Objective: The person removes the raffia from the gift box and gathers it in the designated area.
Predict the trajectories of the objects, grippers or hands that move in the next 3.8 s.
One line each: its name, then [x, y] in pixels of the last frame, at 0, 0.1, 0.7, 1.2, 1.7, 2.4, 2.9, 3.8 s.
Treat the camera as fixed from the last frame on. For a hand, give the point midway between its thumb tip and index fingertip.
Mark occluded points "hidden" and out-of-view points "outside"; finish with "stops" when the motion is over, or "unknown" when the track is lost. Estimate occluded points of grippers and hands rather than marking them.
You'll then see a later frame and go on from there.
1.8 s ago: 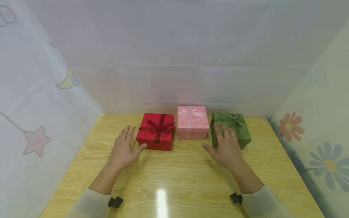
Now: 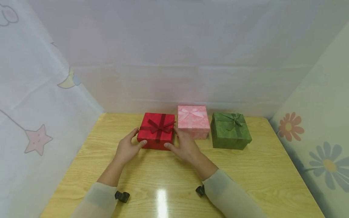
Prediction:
red gift box lid with ribbon bow: [156, 127] [157, 127] [157, 127] [156, 127] [156, 124] [155, 121] [153, 120] [149, 120]
left hand: [137, 134] [137, 134] [138, 134] [138, 133] [137, 131] [136, 129] [132, 129] [127, 131]
right hand: [165, 135] [165, 135] [165, 135] [165, 134] [165, 132] [164, 128] [163, 128] [161, 127]

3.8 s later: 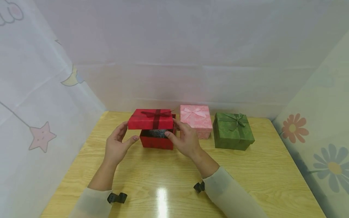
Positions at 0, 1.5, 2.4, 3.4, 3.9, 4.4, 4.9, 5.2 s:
red gift box lid with ribbon bow: [152, 119] [136, 130] [128, 133] [121, 136] [117, 139] [117, 142] stops
left hand: [129, 129] [114, 135] [107, 141] [98, 146] [94, 148] [98, 150] [101, 152] [102, 150]
right hand: [164, 126] [150, 139] [141, 142] [130, 146] [126, 148] [127, 151] stops

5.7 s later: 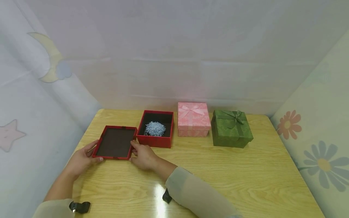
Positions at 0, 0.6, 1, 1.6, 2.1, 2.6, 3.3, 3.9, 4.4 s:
left hand: [98, 148] [95, 147] [96, 143] [111, 137] [121, 134] [129, 131] [136, 127] [139, 128] [139, 128]
right hand: [126, 150] [125, 149] [126, 148] [130, 142] [137, 134] [144, 127] [148, 124] stops

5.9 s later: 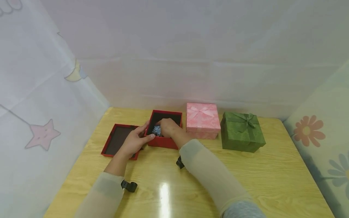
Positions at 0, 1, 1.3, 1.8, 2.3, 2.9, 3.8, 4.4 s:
bunch of light blue raffia: [157, 130] [161, 125] [163, 124] [167, 122] [173, 124] [182, 126] [201, 136] [215, 143]
right hand: [154, 129] [155, 123] [157, 122] [162, 120] [168, 121] [177, 124] [196, 133] [211, 141]

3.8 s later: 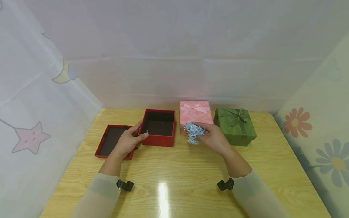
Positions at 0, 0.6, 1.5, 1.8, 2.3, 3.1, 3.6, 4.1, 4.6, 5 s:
bunch of light blue raffia: [194, 132] [210, 139] [228, 150] [235, 153] [246, 156] [252, 158] [255, 160] stops
left hand: [141, 127] [141, 127] [140, 127] [140, 128] [141, 127] [140, 124] [148, 123] [156, 124] [165, 123] [172, 121]
right hand: [189, 130] [204, 137] [225, 148] [232, 151] [241, 154] [244, 154] [247, 146] [237, 135] [219, 127] [211, 123]

